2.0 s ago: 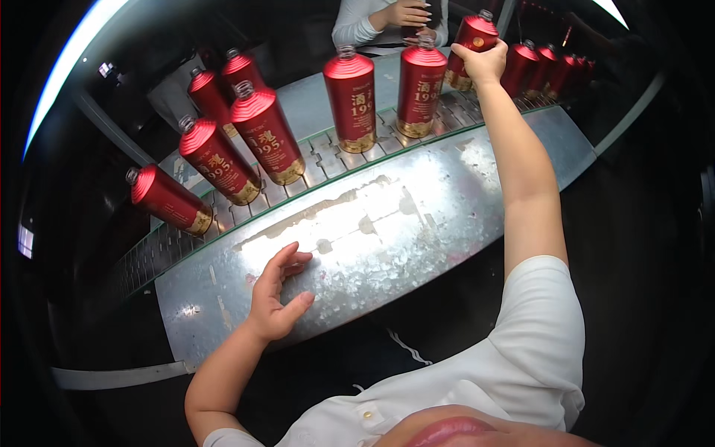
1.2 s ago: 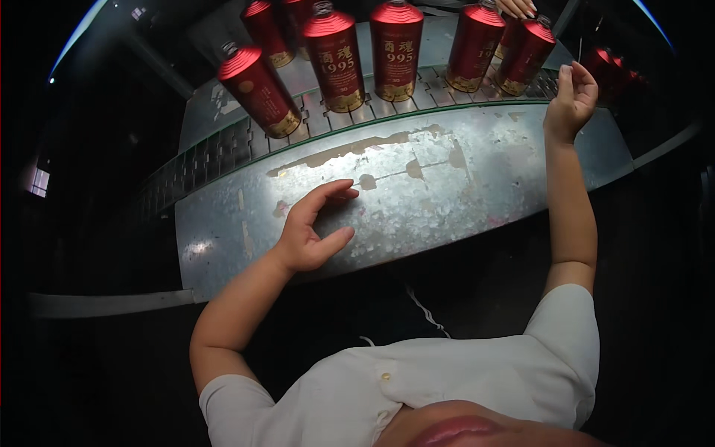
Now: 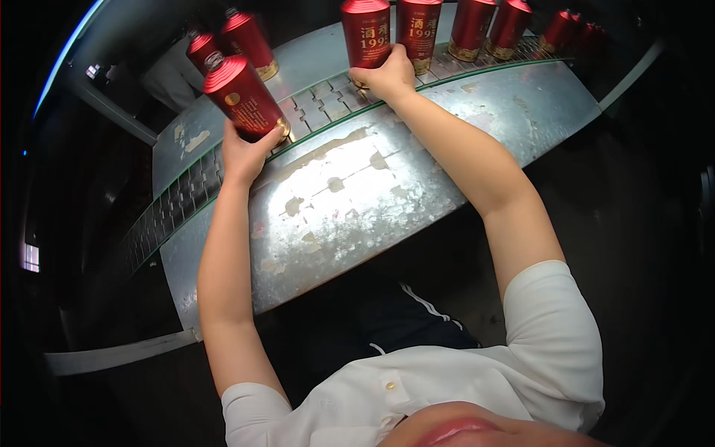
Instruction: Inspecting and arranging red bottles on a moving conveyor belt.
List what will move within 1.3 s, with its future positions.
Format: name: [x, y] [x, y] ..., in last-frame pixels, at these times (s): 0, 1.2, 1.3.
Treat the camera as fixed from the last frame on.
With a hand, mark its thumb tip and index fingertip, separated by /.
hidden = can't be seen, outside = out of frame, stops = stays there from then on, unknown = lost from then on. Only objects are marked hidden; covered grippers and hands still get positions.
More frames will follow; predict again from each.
red bottle with gold base: [246, 101] [381, 136] [381, 136]
red bottle with gold base: [368, 39] [481, 118] [481, 118]
left hand: [278, 129]/[250, 111] [363, 362]/[361, 355] [358, 362]/[354, 352]
right hand: [347, 74]/[382, 52] [430, 328]/[437, 324] [410, 342]/[412, 336]

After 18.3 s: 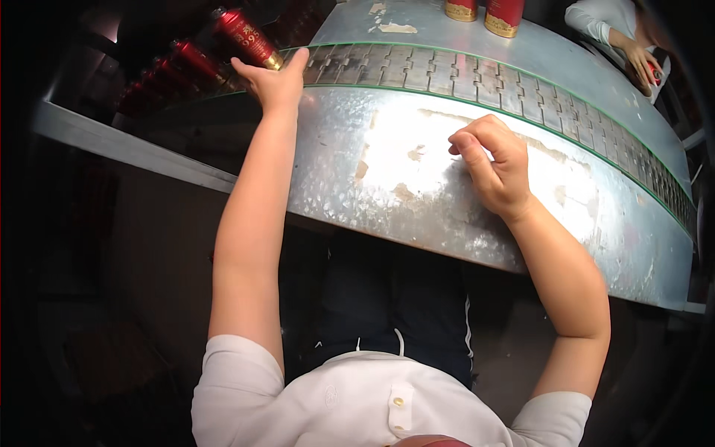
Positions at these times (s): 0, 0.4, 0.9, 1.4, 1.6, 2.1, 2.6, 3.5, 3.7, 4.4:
red bottle with gold base: [248, 39] [275, 22] [476, 27] [539, 61] [514, 87] stops
red bottle with gold base: [201, 64] [201, 64] [201, 64] [201, 64] [201, 64] [201, 64] [316, 27] [485, 74] [489, 83] [439, 71]
red bottle with gold base: hidden hidden hidden hidden hidden hidden [298, 35] [298, 35] [298, 35] [293, 59]
left hand: [306, 53]/[234, 62] [306, 35]/[261, 39] [461, 46]/[452, 20] [507, 79]/[483, 29] [431, 40]/[410, 13] [321, 44]/[274, 37] [337, 37]/[282, 32] [376, 27]/[383, 12] [331, 38]/[336, 32] [308, 47]/[263, 40]
right hand: [454, 142]/[455, 145] [474, 96]/[462, 115] [509, 87]/[495, 106] [533, 95]/[518, 112] [486, 123]/[493, 142] [439, 135]/[449, 146] [408, 138]/[418, 145] [498, 94]/[526, 77] [478, 84]/[516, 58] [381, 79]/[417, 35]

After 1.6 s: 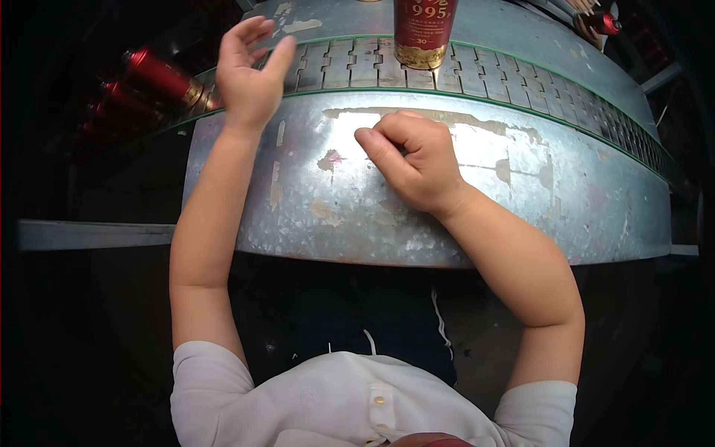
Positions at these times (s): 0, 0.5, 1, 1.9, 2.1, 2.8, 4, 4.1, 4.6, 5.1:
red bottle with gold base: [165, 80] [165, 80] [180, 69] [374, 63] [377, 74] [212, 131] stops
red bottle with gold base: hidden hidden [158, 91] [158, 91] [158, 91] [171, 109] [246, 81] [246, 77] [287, 59] [426, 81]
left hand: [296, 43]/[267, 20] [193, 84]/[151, 91] [210, 69]/[164, 78] [226, 54]/[233, 32] [191, 81]/[197, 71] [185, 89]/[147, 95] [163, 94]/[164, 86] [155, 97]/[154, 90] [153, 102]/[145, 102] [140, 112]/[141, 104]
right hand: [360, 135]/[380, 154] [306, 166]/[324, 174] [274, 179]/[287, 183] [391, 84]/[430, 53] [364, 79]/[413, 32] [253, 107]/[277, 43] [268, 121]/[290, 71] [251, 102]/[289, 47] [302, 91]/[323, 48] [229, 121]/[250, 65]

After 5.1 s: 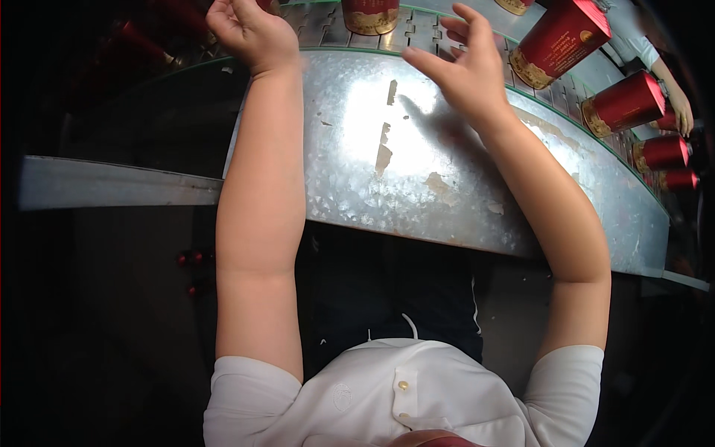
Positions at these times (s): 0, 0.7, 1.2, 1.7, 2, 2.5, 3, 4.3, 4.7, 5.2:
red bottle with gold base: [370, 13] [490, 10] [674, 157] stops
red bottle with gold base: hidden [297, 9] outside [538, 37] [658, 134] stops
red bottle with gold base: hidden hidden outside outside outside [447, 18] [514, 43] [633, 99] stops
red bottle with gold base: hidden hidden hidden outside outside outside outside [534, 31] [556, 44] [579, 59]
red bottle with gold base: hidden hidden hidden hidden outside outside outside outside [448, 9] [490, 28]
left hand: [228, 1]/outside [251, 0]/[236, 2] [424, 8]/outside [502, 40]/[501, 8] outside [483, 41]/outside [521, 67]/[473, 4] [449, 10]/outside [470, 34]/outside [492, 63]/[453, 17]
right hand: [405, 54]/[454, 6] [444, 44]/[496, 27] [508, 107]/[519, 84] [543, 101]/[541, 97] [536, 109]/[535, 109] [534, 110]/[531, 109] [537, 106]/[536, 99] [509, 56]/[550, 32] [522, 67]/[538, 39] [516, 119]/[523, 111]

